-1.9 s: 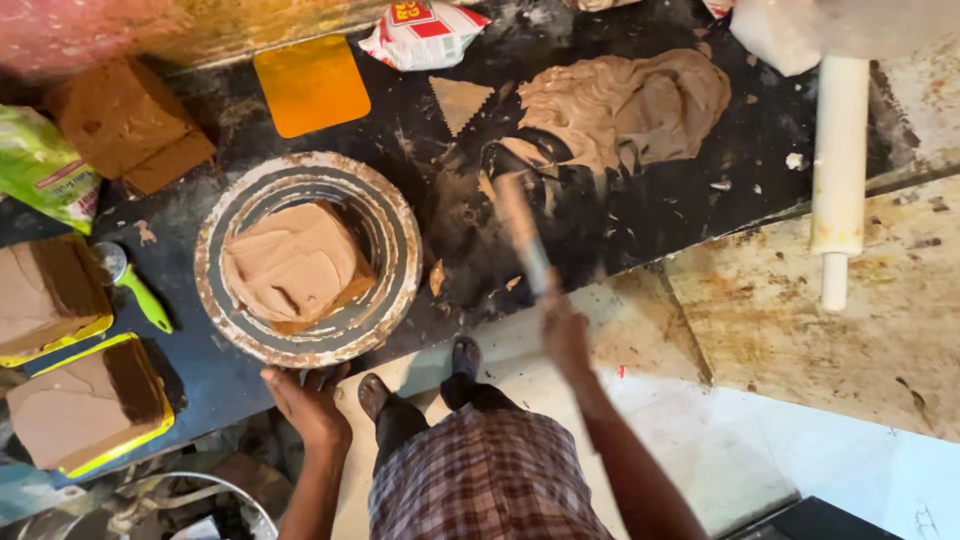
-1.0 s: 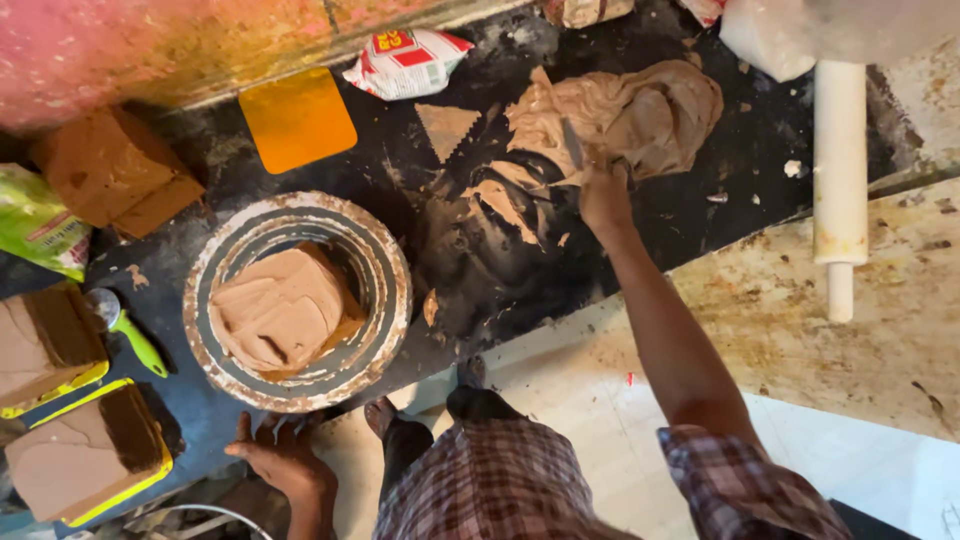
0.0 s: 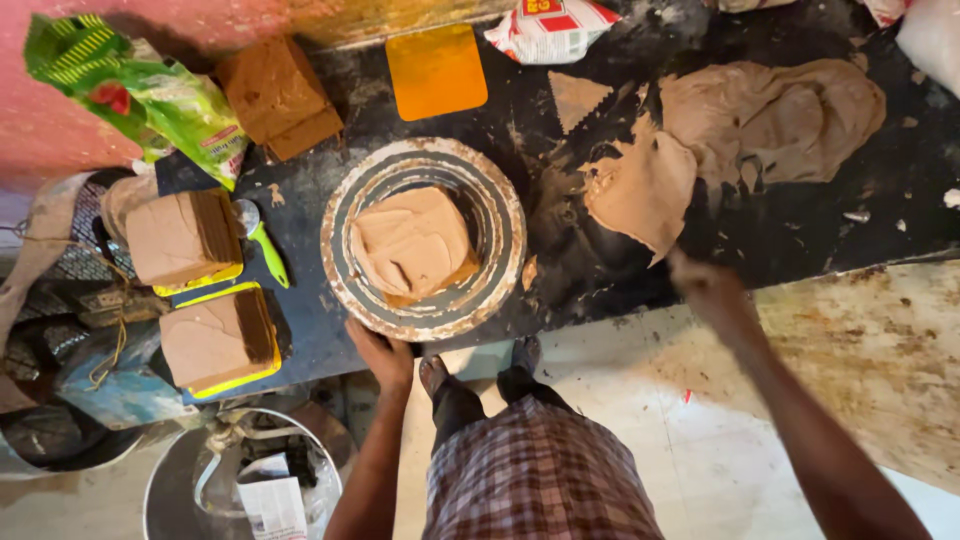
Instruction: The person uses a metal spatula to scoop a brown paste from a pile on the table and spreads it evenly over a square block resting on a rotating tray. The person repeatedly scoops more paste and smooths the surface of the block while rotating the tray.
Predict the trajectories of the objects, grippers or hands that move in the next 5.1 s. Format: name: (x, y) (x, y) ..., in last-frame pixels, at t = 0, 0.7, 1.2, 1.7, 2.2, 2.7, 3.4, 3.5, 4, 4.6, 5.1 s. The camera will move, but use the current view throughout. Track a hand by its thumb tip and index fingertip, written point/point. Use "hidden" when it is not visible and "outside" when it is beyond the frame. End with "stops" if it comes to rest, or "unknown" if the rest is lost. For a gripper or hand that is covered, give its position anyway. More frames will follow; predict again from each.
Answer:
long metal spatula with wooden handle: (687, 270) (736, 245) (673, 311) (760, 323) (652, 347) (685, 312) (630, 403) (655, 405) (733, 314) (725, 256) (550, 286)
left hand: (388, 321)/(363, 307) (399, 322)/(358, 306) (405, 314)/(361, 298) (402, 321)/(367, 301) (396, 319)/(378, 304) (386, 314)/(370, 296) (404, 325)/(365, 300) (404, 324)/(368, 299) (444, 367)/(439, 363) (608, 358)/(603, 370) (523, 359)/(526, 366)
right hand: (670, 278)/(671, 281) (721, 263)/(725, 272) (702, 302)/(684, 276) (750, 350)/(750, 336) (653, 358)/(658, 325) (678, 327)/(695, 295) (637, 414)/(625, 379) (667, 417)/(651, 386) (739, 364)/(737, 333) (753, 257)/(748, 238) (697, 270)/(704, 250)

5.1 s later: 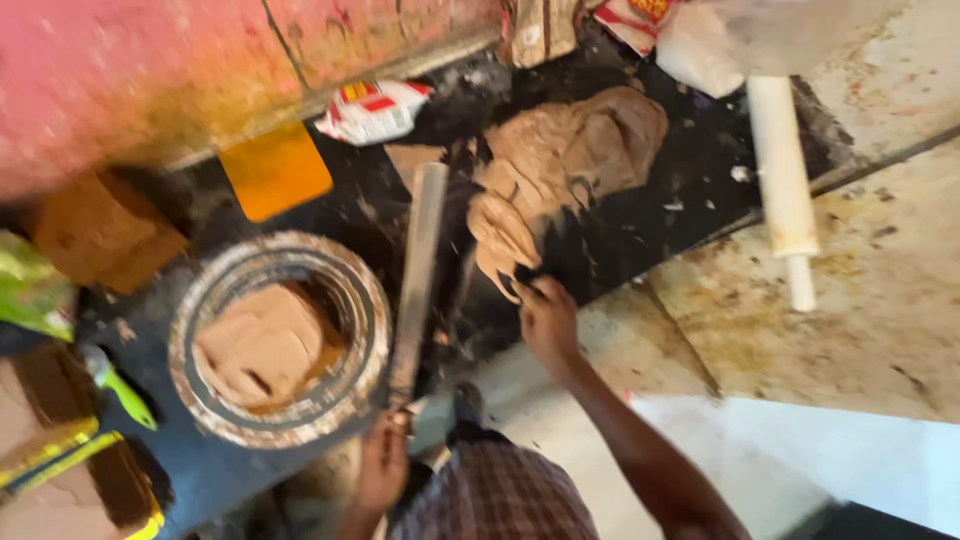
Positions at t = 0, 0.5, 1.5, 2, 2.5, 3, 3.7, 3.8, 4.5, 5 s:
long metal spatula with wooden handle: (410, 337) (574, 292) (502, 353) (306, 320) (220, 344) (194, 290) (528, 336) (543, 325) (534, 344) (634, 317)
round metal turntable tray: (279, 339) (279, 339) (256, 337) (269, 331) (275, 329) (283, 333) (278, 329) (275, 324) (265, 338) (261, 340)
left hand: (401, 418)/(409, 423) (453, 416)/(451, 387) (240, 444)/(239, 430) (249, 427)/(240, 404) (250, 424)/(242, 400) (248, 426)/(238, 399) (220, 423)/(227, 401) (221, 411)/(229, 397) (213, 432)/(222, 409) (202, 433)/(199, 401)
right hand: (518, 284)/(517, 265) (567, 310)/(574, 272) (509, 362)/(495, 344) (240, 403)/(211, 385) (174, 435)/(180, 410) (155, 423)/(153, 393) (527, 350)/(519, 335) (537, 331)/(532, 316) (470, 351)/(463, 336) (546, 295)/(556, 284)

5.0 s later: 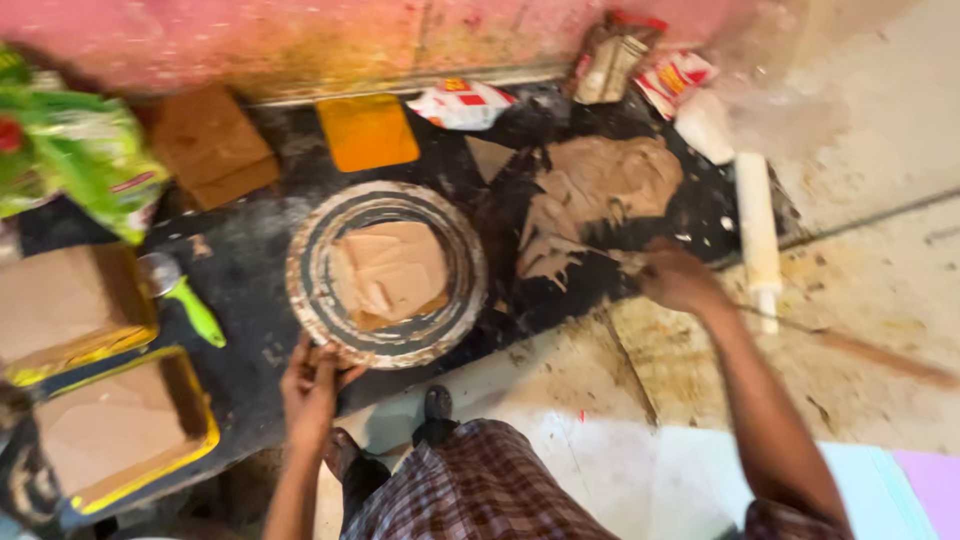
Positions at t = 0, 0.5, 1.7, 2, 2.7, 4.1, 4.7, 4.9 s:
long metal spatula with wooden handle: (713, 300) (612, 312) (512, 264) (468, 193) (440, 139) (619, 333) (638, 317) (611, 276)
left hand: (330, 347)/(315, 322) (342, 337)/(337, 318) (338, 348)/(328, 325) (337, 348)/(325, 324) (336, 349)/(321, 324) (332, 342)/(330, 327) (332, 354)/(329, 333) (325, 350)/(320, 326)
right hand: (639, 278)/(643, 272) (599, 307)/(594, 286) (396, 341)/(397, 321) (361, 306)/(353, 284) (344, 267)/(354, 253) (594, 319)/(594, 312) (597, 321)/(593, 315) (540, 310)/(511, 296)

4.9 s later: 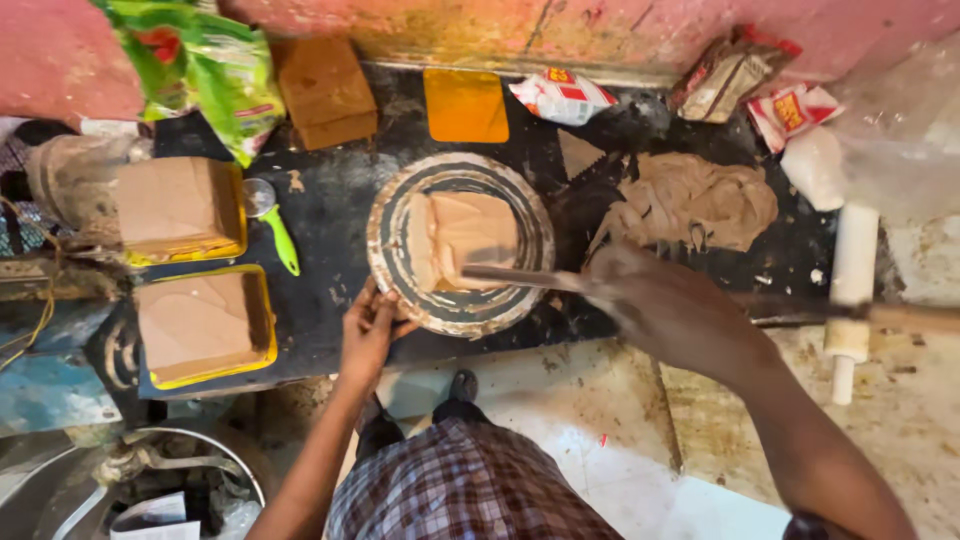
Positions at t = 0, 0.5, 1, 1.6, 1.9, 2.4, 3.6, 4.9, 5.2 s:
long metal spatula with wooden handle: (705, 303) (604, 195) (590, 115) (599, 176) (675, 261) (655, 370) (668, 199) (589, 180) (655, 284)
round metal turntable tray: (461, 245) (460, 249) (462, 256) (461, 249) (465, 257) (459, 252) (442, 247) (440, 251) (453, 250)
square cake block with brown frosting: (463, 240) (453, 237) (467, 255) (454, 231) (468, 245) (454, 240) (439, 230) (437, 229) (456, 228)
left hand: (392, 297)/(392, 274) (397, 291)/(390, 266) (396, 292)/(396, 266) (381, 238)/(394, 228) (384, 227)/(394, 222) (366, 278)/(365, 262) (388, 295)/(358, 268) (384, 287)/(360, 255) (379, 282)/(362, 253)
right hand: (619, 316)/(591, 294) (452, 279)/(450, 258) (439, 231)/(455, 217) (464, 277)/(468, 267) (516, 328)/(518, 313) (644, 371)/(647, 355) (499, 260)/(486, 256) (447, 264)/(451, 260) (537, 302)/(498, 278)

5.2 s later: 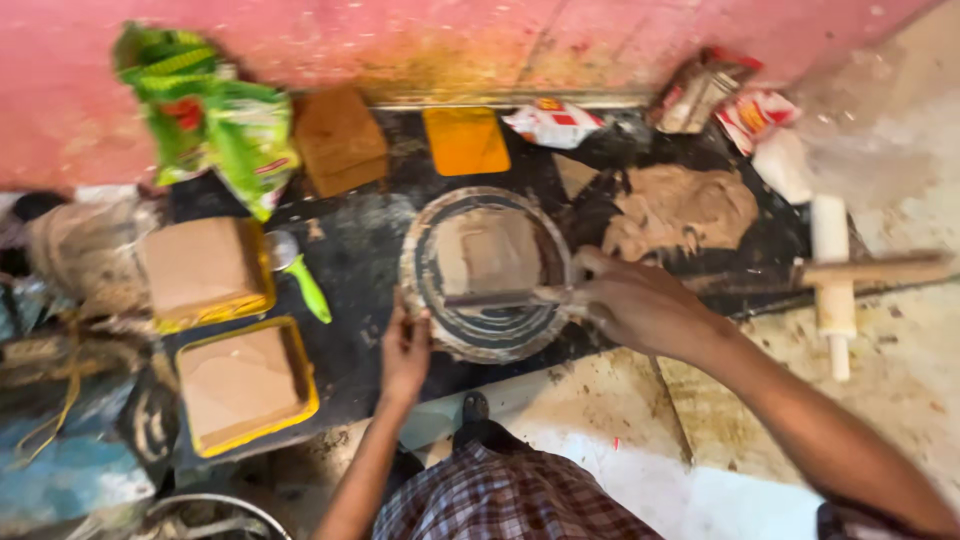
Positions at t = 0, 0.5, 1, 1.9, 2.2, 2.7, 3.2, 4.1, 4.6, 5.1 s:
long metal spatula with wooden handle: (705, 285) (672, 327) (681, 342) (608, 202) (570, 145) (703, 274) (673, 320) (669, 312) (626, 159) (586, 179)
round metal turntable tray: (487, 276) (464, 279) (462, 277) (458, 276) (461, 276) (480, 287) (472, 272) (465, 279) (456, 282) (451, 280)
square cake block with brown frosting: (487, 255) (456, 264) (452, 263) (447, 257) (451, 263) (482, 266) (465, 256) (463, 256) (451, 259) (447, 261)
left hand: (424, 316)/(399, 290) (400, 308)/(395, 294) (397, 325)/(399, 325) (413, 332)/(383, 307) (414, 328)/(386, 303) (400, 313)/(397, 302) (424, 321)/(414, 307) (415, 351)/(406, 349) (406, 336)/(384, 322) (404, 334)/(386, 314)
right hand: (597, 314)/(556, 297) (660, 323)/(661, 316) (652, 335)/(642, 332) (484, 302)/(491, 295) (464, 262)/(472, 252) (590, 300)/(580, 286) (670, 324)/(675, 312) (649, 317)/(634, 305) (496, 267)/(497, 258) (463, 267)/(465, 254)

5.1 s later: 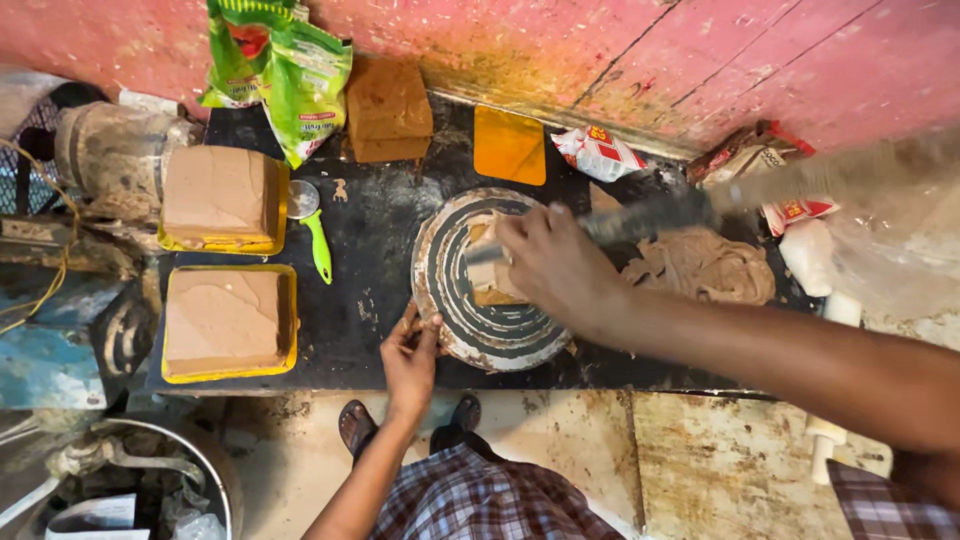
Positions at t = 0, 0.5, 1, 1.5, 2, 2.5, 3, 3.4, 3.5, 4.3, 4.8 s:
long metal spatula with wooden handle: (682, 210) (721, 187) (674, 172) (687, 167) (769, 342) (701, 378) (714, 380) (705, 385) (717, 356) (687, 227) (686, 208)
square cake block with brown frosting: (498, 260) (509, 261) (501, 261) (505, 260) (533, 268) (503, 261) (502, 257) (494, 256) (500, 256) (491, 250) (491, 252)
left hand: (437, 320)/(423, 296) (435, 321)/(422, 298) (434, 321)/(419, 298) (435, 320)/(420, 297) (437, 315)/(421, 298) (438, 310)/(439, 303) (444, 322)/(446, 312) (423, 327)/(424, 319) (422, 326)/(418, 313) (422, 327)/(404, 304) (426, 325)/(410, 303)
right hand: (530, 266)/(534, 253) (510, 261)/(541, 247) (525, 253)/(531, 240) (517, 262)/(537, 249) (638, 349)/(607, 330) (691, 375)/(695, 364) (679, 351)/(675, 332) (676, 379)/(660, 363) (684, 361)/(667, 341) (535, 301)/(541, 291) (533, 282)/(537, 273)

